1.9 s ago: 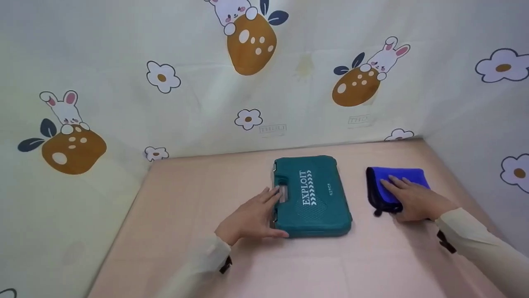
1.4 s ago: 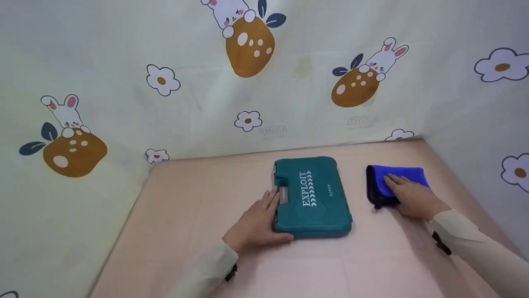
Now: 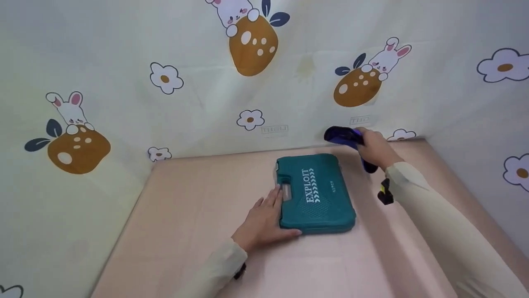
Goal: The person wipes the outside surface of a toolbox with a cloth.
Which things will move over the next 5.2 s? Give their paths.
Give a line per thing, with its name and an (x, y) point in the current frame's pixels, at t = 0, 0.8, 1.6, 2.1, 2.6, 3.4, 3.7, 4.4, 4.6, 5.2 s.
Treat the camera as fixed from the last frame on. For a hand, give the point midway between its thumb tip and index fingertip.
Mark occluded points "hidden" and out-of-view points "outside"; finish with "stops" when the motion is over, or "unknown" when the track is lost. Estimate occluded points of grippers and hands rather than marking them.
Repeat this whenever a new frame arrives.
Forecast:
blue cloth with black trim: (350, 142) (310, 150) (299, 152) (299, 154) (292, 156) (306, 152) (313, 153) (320, 153) (324, 153) (335, 157)
right hand: (352, 140) (309, 150) (298, 153) (293, 155) (283, 156) (300, 159) (307, 158) (315, 156) (321, 154) (330, 158)

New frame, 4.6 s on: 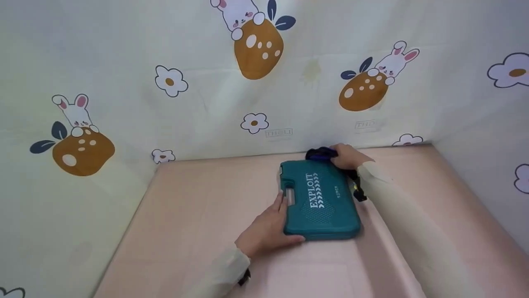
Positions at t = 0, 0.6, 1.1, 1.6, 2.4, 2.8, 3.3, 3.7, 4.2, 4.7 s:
blue cloth with black trim: (329, 157) (340, 161) (343, 163) (345, 165) (347, 170) (349, 174) (351, 181) (354, 186) (356, 193) (357, 196)
right hand: (326, 158) (335, 163) (338, 165) (341, 167) (343, 174) (345, 179) (346, 186) (349, 193) (351, 201) (351, 205)

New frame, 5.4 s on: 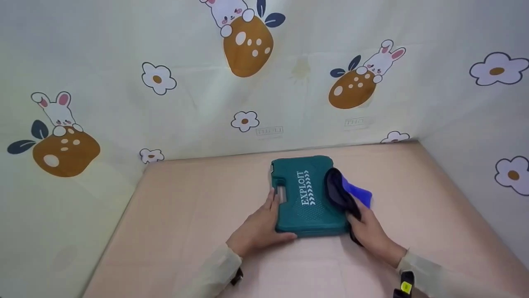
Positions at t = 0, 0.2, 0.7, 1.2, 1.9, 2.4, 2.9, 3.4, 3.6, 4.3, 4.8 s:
blue cloth with black trim: (347, 195) (347, 194) (347, 194) (334, 173) (298, 162) (297, 163) (293, 162) (293, 162) (294, 162) (298, 162) (302, 163)
right hand: (341, 203) (341, 203) (341, 200) (332, 176) (293, 165) (285, 172) stops

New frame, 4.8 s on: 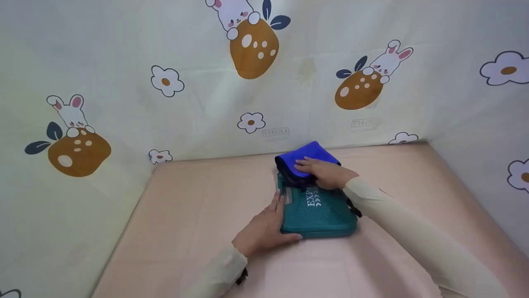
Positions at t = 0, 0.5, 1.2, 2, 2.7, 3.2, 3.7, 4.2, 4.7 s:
blue cloth with black trim: (308, 164) (310, 164) (316, 164) (329, 165) (332, 168) (335, 171) (338, 177) (338, 182) (336, 183)
right hand: (300, 175) (304, 175) (310, 176) (324, 176) (325, 175) (327, 179) (328, 183) (327, 190) (325, 192)

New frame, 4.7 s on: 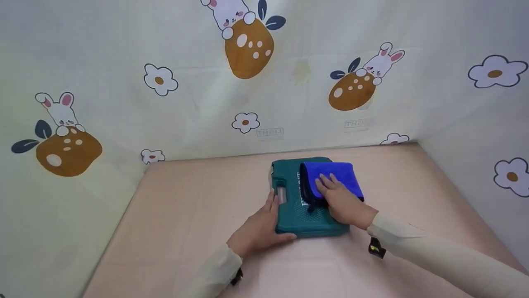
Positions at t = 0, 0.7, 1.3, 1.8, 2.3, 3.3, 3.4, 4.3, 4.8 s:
blue cloth with black trim: (330, 183) (327, 184) (317, 184) (315, 184) (314, 185) (313, 186) (313, 186) (312, 187) (312, 193)
right hand: (319, 192) (315, 194) (304, 196) (301, 195) (300, 197) (301, 201) (301, 201) (300, 201) (299, 208)

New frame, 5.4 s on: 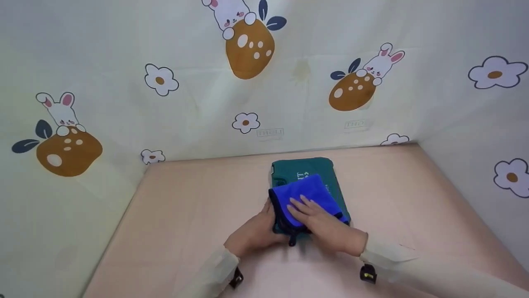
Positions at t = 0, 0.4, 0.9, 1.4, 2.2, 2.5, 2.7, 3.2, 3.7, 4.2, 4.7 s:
blue cloth with black trim: (305, 204) (303, 207) (303, 207) (303, 208) (309, 211) (314, 211) (319, 211) (327, 210) (333, 209) (338, 207) (338, 207)

